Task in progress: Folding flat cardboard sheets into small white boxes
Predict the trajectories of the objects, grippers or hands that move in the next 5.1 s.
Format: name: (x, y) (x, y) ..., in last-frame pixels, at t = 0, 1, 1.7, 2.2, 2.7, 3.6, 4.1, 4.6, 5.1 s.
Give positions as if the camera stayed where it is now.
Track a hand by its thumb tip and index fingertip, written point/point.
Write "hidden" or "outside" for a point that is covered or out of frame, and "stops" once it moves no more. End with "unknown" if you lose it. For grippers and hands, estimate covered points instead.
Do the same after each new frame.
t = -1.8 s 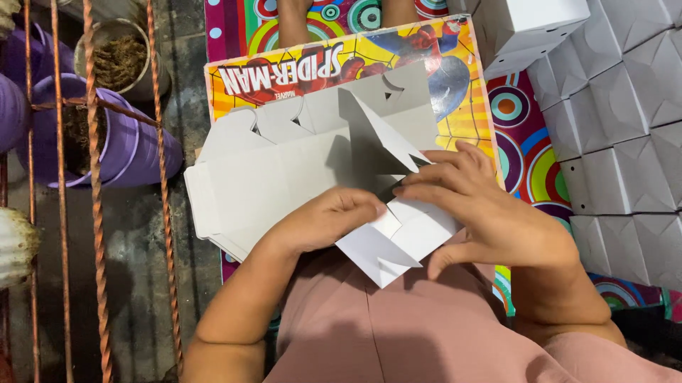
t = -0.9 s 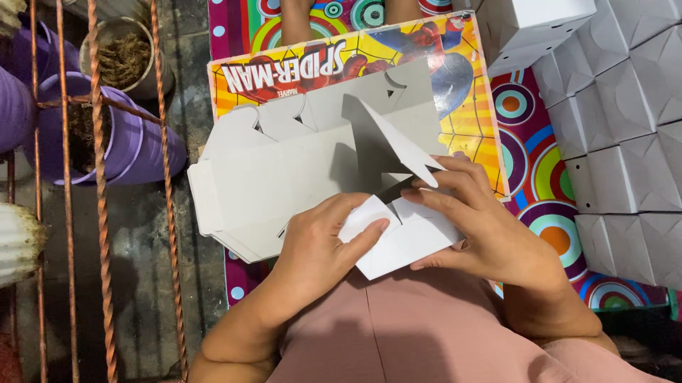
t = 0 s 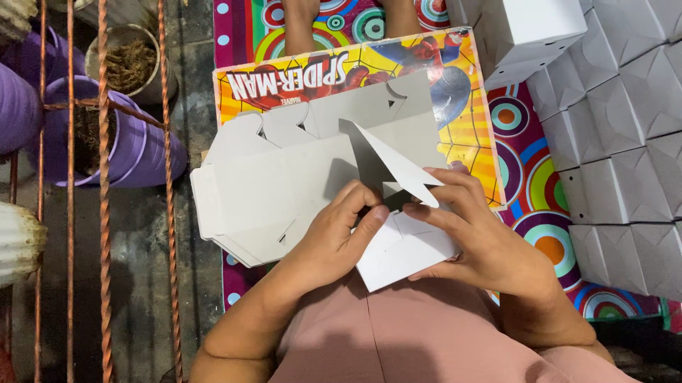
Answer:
white cardboard box: (400, 218) (367, 183) (350, 181) (355, 176) (343, 190) (356, 203) (380, 196) (359, 192) (365, 162)
left hand: (381, 210)/(375, 216) (291, 197)/(361, 174) (286, 202)/(341, 167) (305, 195)/(358, 180) (307, 198)/(362, 184) (367, 263)/(299, 204) (383, 250)/(320, 195) (373, 266)/(307, 154) (367, 225)/(312, 175)
right hand: (411, 278)/(409, 210) (386, 239)/(411, 178) (514, 195)/(557, 116) (398, 201)/(416, 161) (380, 232)/(405, 190) (401, 195)/(376, 182) (406, 203)/(380, 192) (427, 264)/(396, 148) (367, 226)/(403, 135)

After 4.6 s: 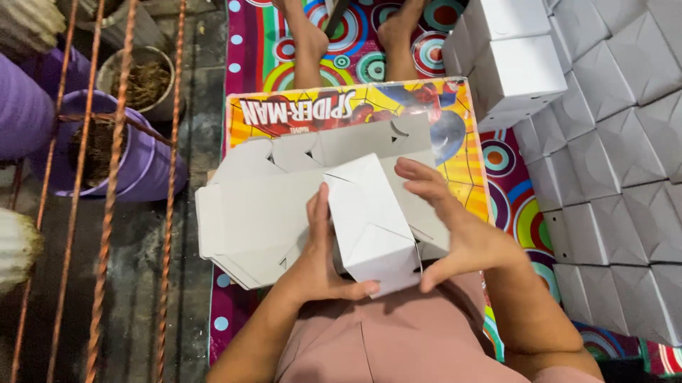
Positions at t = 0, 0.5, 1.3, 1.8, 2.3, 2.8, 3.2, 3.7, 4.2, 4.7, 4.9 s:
white cardboard box: (370, 223) (378, 196) (381, 199) (377, 201) (361, 169) (415, 52) outside outside (523, 32) stops
white cardboard box sheet: (288, 202) (288, 202) (288, 202) (288, 202) (288, 202) (288, 202) (288, 202) (288, 202) (314, 187) (336, 182) (341, 181)
left hand: (374, 295)/(318, 184) (368, 254)/(321, 204) (362, 261)/(321, 188) (365, 255)/(317, 188) (371, 233)/(342, 218) (381, 236)/(404, 212) (394, 263)/(386, 216) (390, 270)/(384, 219) (357, 227)/(353, 234) (354, 207)/(353, 207) (352, 205)/(351, 205)
right hand: (428, 295)/(403, 185) (371, 256)/(410, 174) (382, 254)/(421, 185) (369, 253)/(411, 182) (375, 271)/(396, 182) (411, 139)/(462, 79) (512, 20)/outside (496, 46)/outside (469, 119)/(468, 86) (474, 195)/(450, 182) (473, 209)/(454, 191)

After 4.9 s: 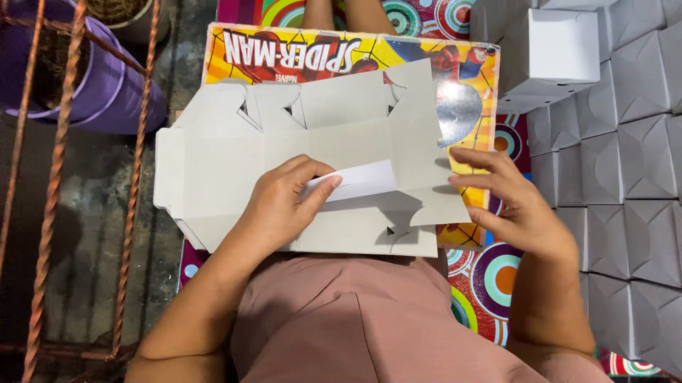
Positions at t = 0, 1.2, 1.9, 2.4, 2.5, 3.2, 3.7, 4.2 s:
white cardboard box sheet: (320, 157) (319, 173) (325, 174) (328, 173) (329, 173) (327, 170) (327, 170) (320, 167)
left hand: (334, 181)/(334, 180) (359, 193)/(360, 197) (364, 195)/(359, 195) (375, 198)/(392, 181) (380, 199)/(397, 185) (387, 192)/(391, 198) stops
right hand: (467, 206)/(451, 183) (435, 179)/(432, 182) (422, 187)/(423, 184) (423, 192)/(425, 191) (439, 184)/(442, 183) (428, 196)/(427, 194) (418, 206)/(419, 207) (418, 212)/(419, 170)

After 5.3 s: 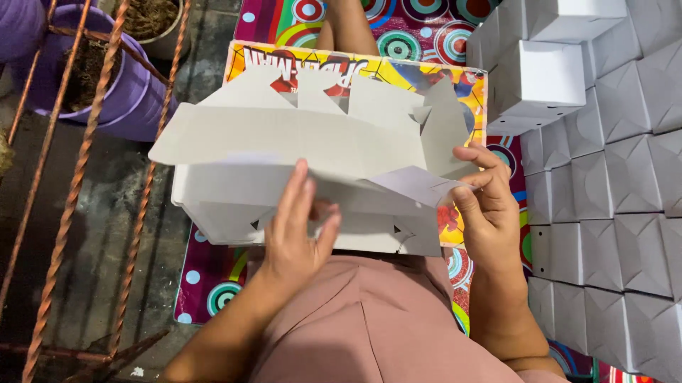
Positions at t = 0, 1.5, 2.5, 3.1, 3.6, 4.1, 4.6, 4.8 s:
white cardboard box sheet: (330, 138) (357, 127) (295, 154) (364, 206) (363, 208) (369, 217) (383, 221) (382, 222)
left hand: (337, 216)/(311, 181) (372, 184)/(378, 161) (299, 225)/(286, 214) (343, 225)/(351, 225) (347, 213)/(352, 233) (359, 239)/(364, 255) (367, 224)/(352, 244) (371, 222)/(339, 230)
right hand: (456, 185)/(455, 194) (409, 185)/(413, 189) (520, 162)/(510, 134) (376, 254)/(382, 191) (472, 254)/(478, 210) (400, 226)/(391, 187) (402, 201)/(415, 169) (392, 218)/(399, 187)

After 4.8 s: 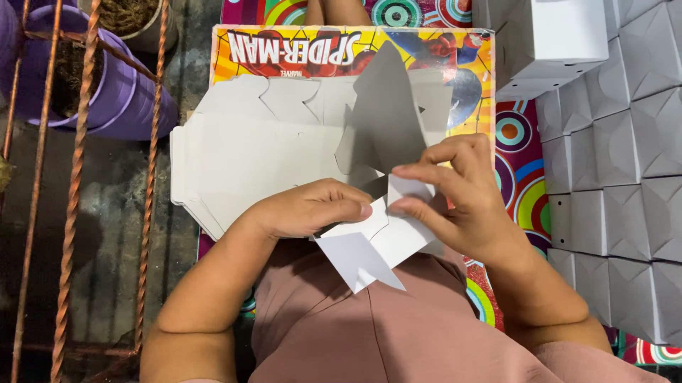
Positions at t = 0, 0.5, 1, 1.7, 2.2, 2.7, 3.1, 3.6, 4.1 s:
white cardboard box sheet: (382, 207) (379, 206) (375, 202) (384, 206) (367, 164) (353, 160) (346, 152) (343, 171) (371, 189)
left hand: (371, 208)/(337, 218) (348, 174)/(371, 191) (345, 207)/(324, 200) (370, 210)/(372, 164) (282, 209)/(348, 171) (280, 184)/(332, 153) (291, 175)/(354, 156) (296, 174)/(357, 161) (387, 252)/(315, 175)
right hand: (392, 203)/(397, 169) (399, 255)/(386, 187) (377, 250)/(387, 179) (376, 256)/(383, 188) (369, 240)/(412, 190) (445, 182)/(464, 112) (383, 194)/(409, 157) (380, 215)/(410, 169) (417, 204)/(415, 173)

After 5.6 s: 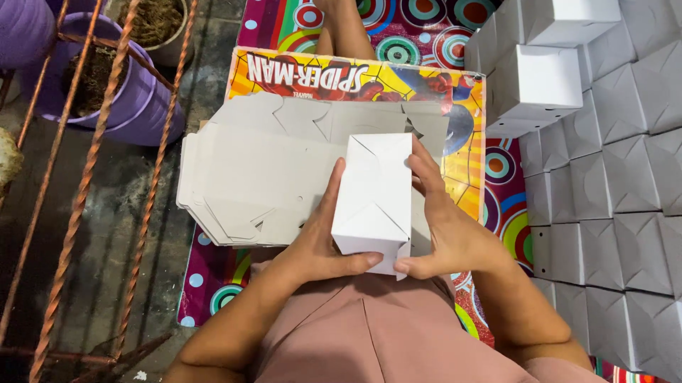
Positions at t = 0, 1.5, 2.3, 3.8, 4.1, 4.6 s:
white cardboard box sheet: (375, 202) (370, 174) (475, 125) (557, 72) stops
flat die-cut cardboard sheet: (293, 170) (293, 170) (293, 170) (308, 167) (313, 165) (318, 172)
left hand: (375, 258)/(336, 162) (371, 211)/(332, 178) (402, 300)/(393, 205) (357, 220)/(346, 223) (328, 201)/(330, 205) (339, 237)/(339, 233)
right hand: (394, 264)/(409, 158) (387, 243)/(404, 156) (441, 184)/(520, 139) (484, 166)/(471, 146) (444, 237)/(433, 223) (421, 132)/(438, 101)

